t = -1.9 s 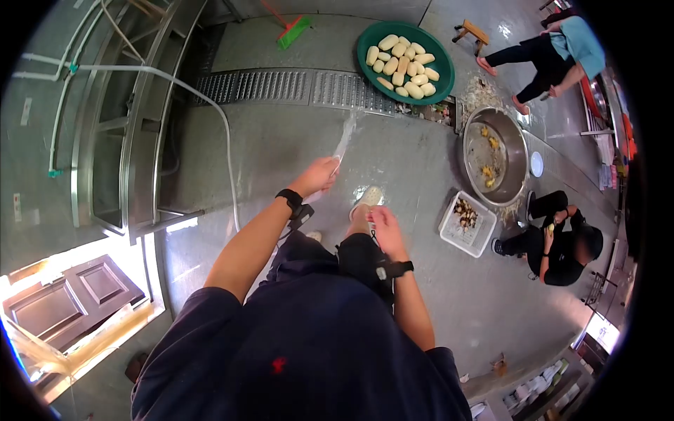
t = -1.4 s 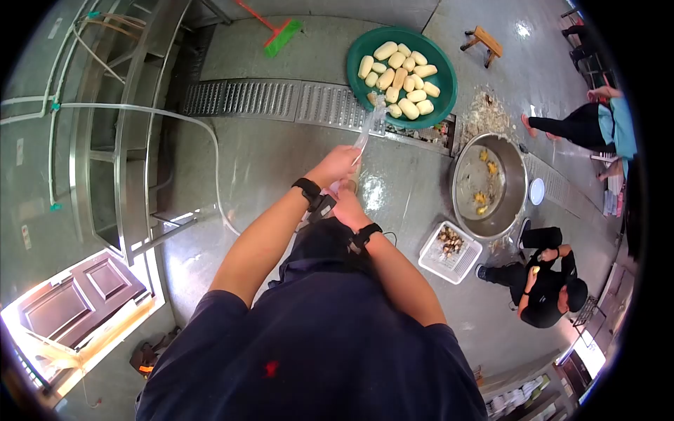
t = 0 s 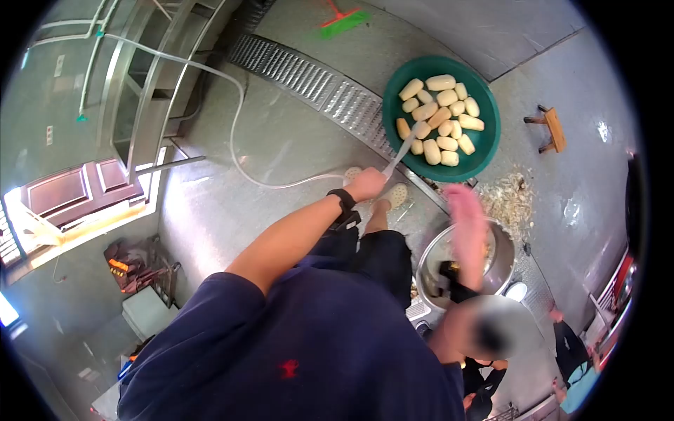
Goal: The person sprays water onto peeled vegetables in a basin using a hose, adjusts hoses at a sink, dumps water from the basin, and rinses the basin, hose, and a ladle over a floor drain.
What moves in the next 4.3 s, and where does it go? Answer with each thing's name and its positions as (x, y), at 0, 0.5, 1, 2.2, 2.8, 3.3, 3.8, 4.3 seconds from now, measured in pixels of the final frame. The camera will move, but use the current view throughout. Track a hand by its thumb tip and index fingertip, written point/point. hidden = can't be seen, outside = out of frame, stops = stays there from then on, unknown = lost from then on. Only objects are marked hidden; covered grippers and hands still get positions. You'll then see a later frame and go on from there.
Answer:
long translucent white hose: (238, 166) (241, 164) (254, 151) (240, 137) (247, 141) (251, 147) (252, 140) (248, 146)
left hand: (381, 182)/(377, 183) (378, 198)/(372, 199) (372, 200)/(366, 200) (361, 188)/(355, 192) (398, 246)/(399, 246) (411, 259)/(400, 256) (375, 170)/(366, 178) (371, 175)/(363, 184)
right hand: (454, 202)/(451, 194) outside/(533, 407) outside/(490, 390) unknown

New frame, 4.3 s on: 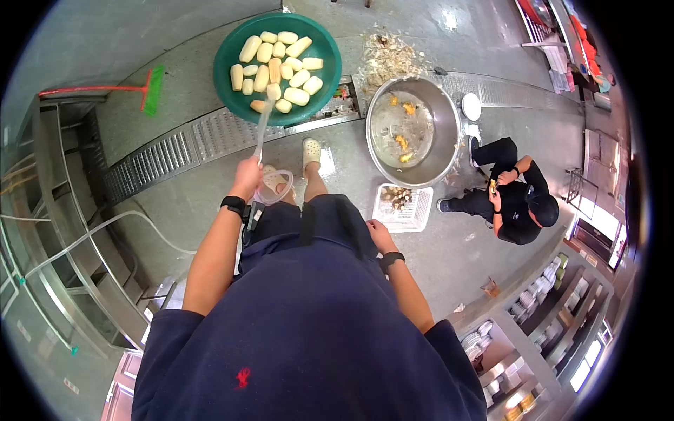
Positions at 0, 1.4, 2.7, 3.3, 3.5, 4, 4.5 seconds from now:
long translucent white hose: (164, 238) (164, 238) (158, 239) (157, 237) (158, 244) (157, 249) (154, 252)
left hand: (258, 157)/(260, 169) (265, 160)/(266, 171) (260, 157)/(260, 169) (267, 150)/(269, 162) (268, 149)/(270, 159) (265, 155)/(267, 163) (264, 155)/(267, 167)

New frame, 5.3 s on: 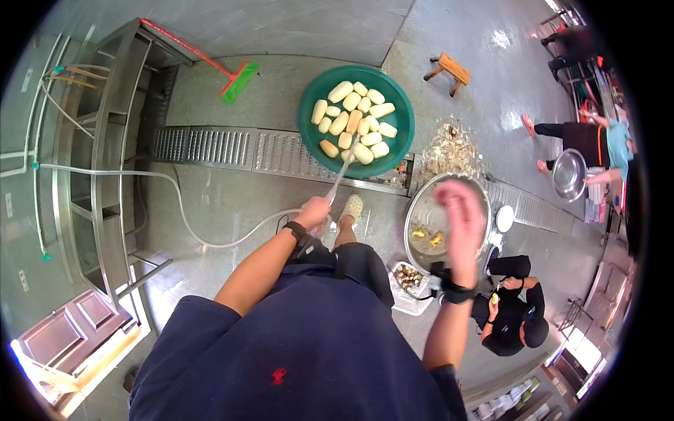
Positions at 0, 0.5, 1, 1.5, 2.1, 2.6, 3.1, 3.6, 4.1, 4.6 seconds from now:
long translucent white hose: (190, 229) (196, 222) (210, 224) (202, 228) (195, 230) (198, 222) (199, 213) (197, 213) (186, 230) (186, 237)
left hand: (328, 204)/(326, 211) (325, 205)/(323, 213) (330, 201)/(328, 214) (329, 210)/(327, 219) (328, 210)/(327, 216) (328, 214)/(328, 219) (333, 193)/(334, 203) (333, 184)/(334, 194) (328, 196)/(328, 206) (322, 198)/(324, 210)
right hand: (451, 203)/(444, 194) (543, 383)/(540, 365) (507, 384)/(502, 356) outside/(483, 415) unknown

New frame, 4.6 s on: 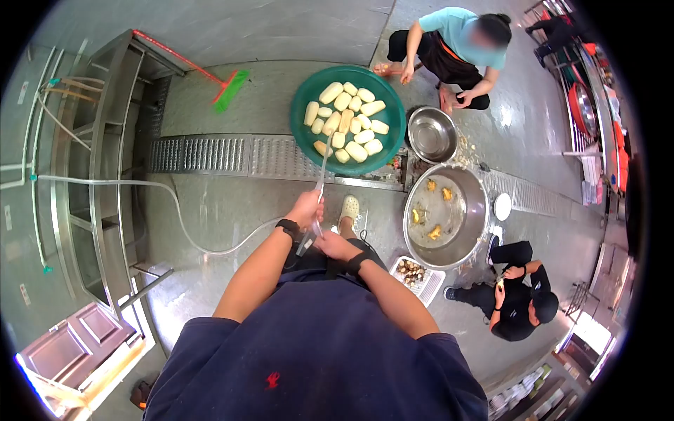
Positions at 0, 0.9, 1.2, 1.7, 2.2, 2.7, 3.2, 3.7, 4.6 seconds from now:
long translucent white hose: (187, 235) (204, 229) (202, 226) (193, 231) (190, 256) (190, 264) (184, 223) (206, 207) (231, 205)
left hand: (320, 190)/(323, 200) (334, 182)/(339, 196) (333, 181)/(337, 196) (328, 177)/(334, 192) (306, 191)/(313, 198) (291, 208)/(298, 211) (316, 214)/(308, 205) (337, 182)/(332, 191) (326, 191)/(326, 192)
right hand: (316, 238)/(316, 241) (333, 227)/(336, 235) (330, 226)/(331, 233) (324, 224)/(324, 229) (328, 195)/(331, 201) (322, 176)/(325, 183) (314, 166)/(314, 176) (340, 163)/(336, 165) (337, 193)/(341, 195)

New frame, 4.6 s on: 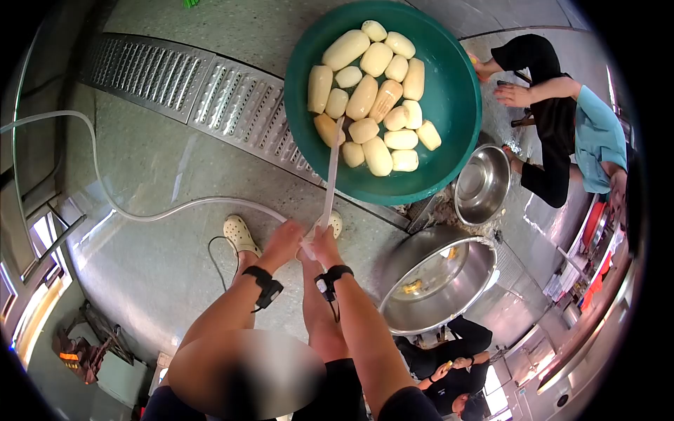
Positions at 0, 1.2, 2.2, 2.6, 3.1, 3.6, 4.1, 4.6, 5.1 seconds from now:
left hand: (302, 235)/(301, 232) (276, 240)/(276, 236) (260, 240)/(259, 240) (217, 272)/(218, 272) (125, 337)/(129, 339) (68, 319)/(75, 319) unknown
right hand: (318, 227)/(323, 229) (358, 207)/(354, 213) (366, 215)/(372, 219) (347, 284)/(348, 292) (302, 390)/(308, 382) (255, 374)/(263, 366) (22, 136)/(35, 140) unknown

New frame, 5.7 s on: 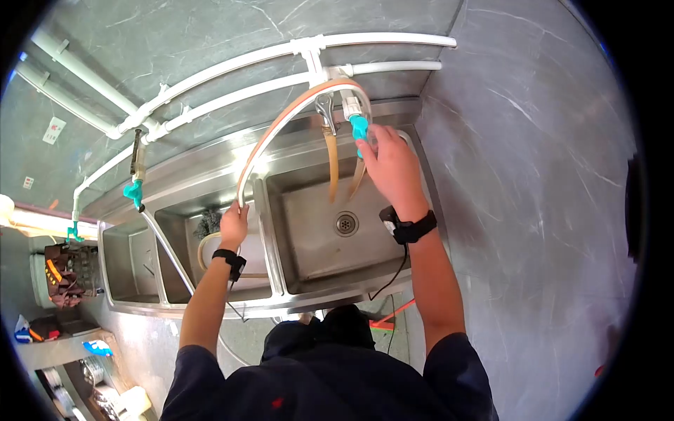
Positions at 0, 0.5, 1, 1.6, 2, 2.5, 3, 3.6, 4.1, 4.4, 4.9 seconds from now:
tan hose with red stripe: (251, 163) (212, 134) (250, 82) (234, 114) (252, 119) (262, 145) (302, 144) (523, 341) outside outside (342, 393)
left hand: (247, 207)/(242, 208) (225, 185)/(217, 184) (234, 147)/(211, 157) (227, 189)/(210, 198) (249, 192)/(231, 199) (228, 221)/(211, 227) (241, 218)/(223, 216) (369, 399)/(362, 393) outside outside (221, 367)/(231, 376)
right hand: (366, 144)/(375, 133) (322, 124)/(340, 123) (342, 118)/(351, 113) (321, 136)/(344, 138) (364, 144)/(380, 146) (374, 143)/(379, 142) (384, 111)/(391, 115) (234, 271)/(232, 254) (252, 370)/(249, 357) (258, 385)/(253, 374) outside

